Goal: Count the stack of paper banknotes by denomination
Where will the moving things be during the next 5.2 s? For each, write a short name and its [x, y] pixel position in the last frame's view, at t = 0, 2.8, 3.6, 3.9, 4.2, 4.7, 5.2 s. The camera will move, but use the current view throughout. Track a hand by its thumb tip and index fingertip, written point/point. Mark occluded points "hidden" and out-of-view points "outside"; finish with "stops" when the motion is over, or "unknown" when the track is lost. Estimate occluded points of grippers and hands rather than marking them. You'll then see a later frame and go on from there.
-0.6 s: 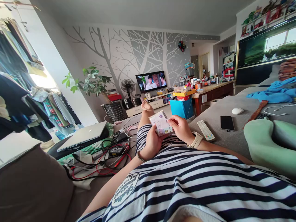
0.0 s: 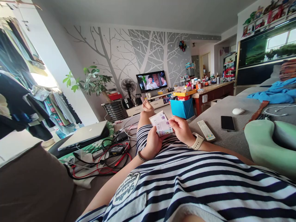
stack of pale purple banknotes: [161, 124] [164, 130] stops

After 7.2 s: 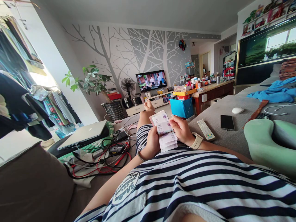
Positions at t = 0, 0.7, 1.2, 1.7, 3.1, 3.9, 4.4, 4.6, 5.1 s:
left hand: [162, 124]/[162, 124] [164, 125]/[163, 120] [161, 120]/[164, 120] [162, 124]/[164, 127] [163, 121]/[164, 118] stops

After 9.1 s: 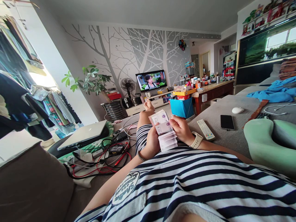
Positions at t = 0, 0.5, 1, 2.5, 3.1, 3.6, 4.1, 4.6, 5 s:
right hand: [168, 120]/[172, 128] [166, 119]/[172, 123] [167, 119]/[171, 125] [167, 120]/[169, 125] [170, 119]/[170, 129] [165, 122]/[171, 122] [167, 119]/[173, 124] stops

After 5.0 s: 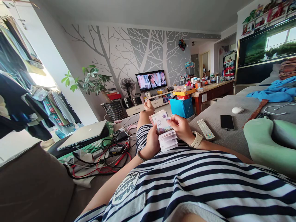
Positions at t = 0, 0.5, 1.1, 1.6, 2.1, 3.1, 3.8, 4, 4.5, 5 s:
left hand: [159, 119]/[164, 119] [161, 119]/[163, 120] [162, 120]/[163, 118] [162, 121]/[162, 117] [161, 121]/[163, 120] [162, 123]/[164, 122] [161, 125]/[163, 126] [161, 123]/[162, 125] [163, 124]/[162, 121] [160, 120]/[163, 119]

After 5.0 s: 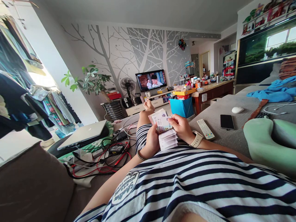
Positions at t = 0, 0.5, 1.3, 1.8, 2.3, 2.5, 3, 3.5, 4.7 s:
left hand: [160, 119]/[163, 119] [160, 120]/[164, 119] [162, 122]/[164, 123] [160, 122]/[162, 123] [163, 124]/[162, 122] [164, 124]/[162, 123] [160, 119]/[162, 122] [162, 122]/[162, 125] [160, 121]/[159, 118]
right hand: [167, 119]/[171, 125] [166, 119]/[170, 125] [168, 119]/[170, 125] [168, 122]/[168, 129] [166, 121]/[172, 118] [167, 119]/[171, 122] [169, 118]/[170, 123] stops

